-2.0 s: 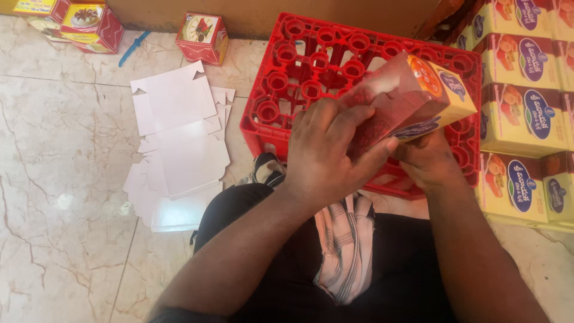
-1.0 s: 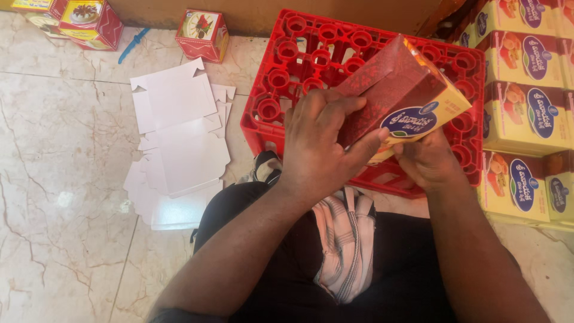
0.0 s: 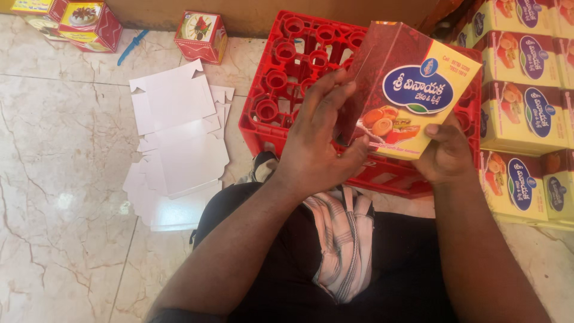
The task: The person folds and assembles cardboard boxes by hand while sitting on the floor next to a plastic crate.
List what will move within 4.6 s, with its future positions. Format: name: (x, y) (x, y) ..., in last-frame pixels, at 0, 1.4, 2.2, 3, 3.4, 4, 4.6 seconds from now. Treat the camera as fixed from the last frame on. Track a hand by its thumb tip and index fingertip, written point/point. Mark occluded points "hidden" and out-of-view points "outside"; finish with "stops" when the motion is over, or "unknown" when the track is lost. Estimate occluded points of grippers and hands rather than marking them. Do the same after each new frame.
yellow and maroon sweet box: (408, 90) (411, 83) (383, 89) (376, 101) (377, 101) (372, 92) (372, 91)
left hand: (369, 142)/(350, 85) (377, 138)/(350, 107) (338, 103)/(336, 85) (349, 116)/(334, 93) (350, 117)/(338, 95) (347, 115)/(341, 98) (347, 116)/(338, 106)
right hand: (428, 127)/(416, 90) (437, 118)/(412, 91) (427, 120)/(426, 91) (410, 119)/(411, 98) (408, 121)/(407, 103) (410, 120)/(398, 107) (394, 127)/(395, 111)

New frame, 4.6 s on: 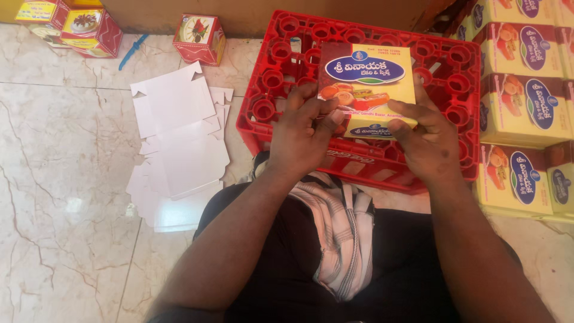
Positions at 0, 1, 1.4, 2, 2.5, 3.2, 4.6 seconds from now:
yellow and maroon sweet box: (366, 88) (369, 85) (371, 86) (366, 86) (515, 148) (546, 189) (551, 173)
left hand: (341, 114)/(333, 105) (326, 102)/(319, 83) (340, 113)/(339, 94) (334, 109)/(334, 109) (483, 132)/(482, 118) (566, 186)/outside (491, 206)/(514, 179)
right hand: (391, 123)/(391, 108) (395, 121)/(395, 105) (396, 117)/(397, 103) (401, 117)/(397, 113) (523, 137)/(540, 127) (567, 115)/(573, 113) (510, 120)/(517, 118)

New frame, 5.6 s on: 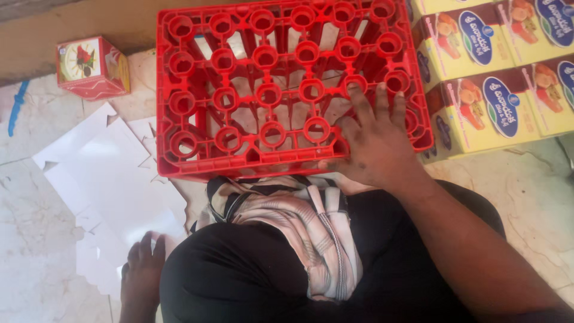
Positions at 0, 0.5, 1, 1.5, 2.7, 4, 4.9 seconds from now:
stack of flat white box blanks: (112, 193) (120, 208) (122, 200) (120, 179) outside outside (349, 17)
left hand: (165, 261)/(159, 237) (182, 259)/(174, 237) (135, 255)/(100, 287) (114, 239)/(98, 235) outside (276, 30)/outside (258, 35)/(222, 1)
right hand: (324, 168)/(340, 113) (331, 160)/(354, 109) (335, 156)/(353, 105) (332, 157)/(351, 104) (340, 135)/(362, 92) (419, 40)/(443, 12) (449, 45)/(471, 29)

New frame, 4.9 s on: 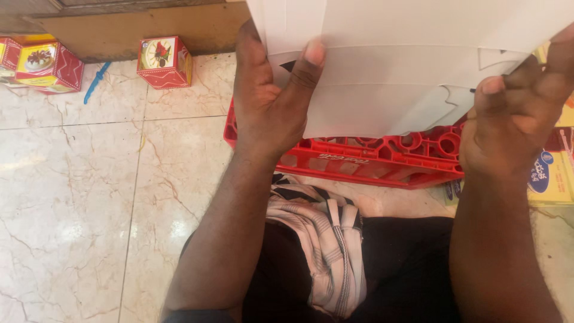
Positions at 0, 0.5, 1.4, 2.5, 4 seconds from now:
stack of flat white box blanks: (395, 49) (408, 36) (411, 48) (389, 55) (365, 49)
left hand: (318, 51)/(293, 22) (330, 51)/(304, 22) (317, 59)/(292, 5) (319, 101)/(311, 78) (312, 91)/(311, 67)
right hand: (482, 84)/(505, 73) (498, 85)/(535, 49) (497, 73)/(517, 48) (434, 78)/(439, 73) (409, 97)/(409, 69)

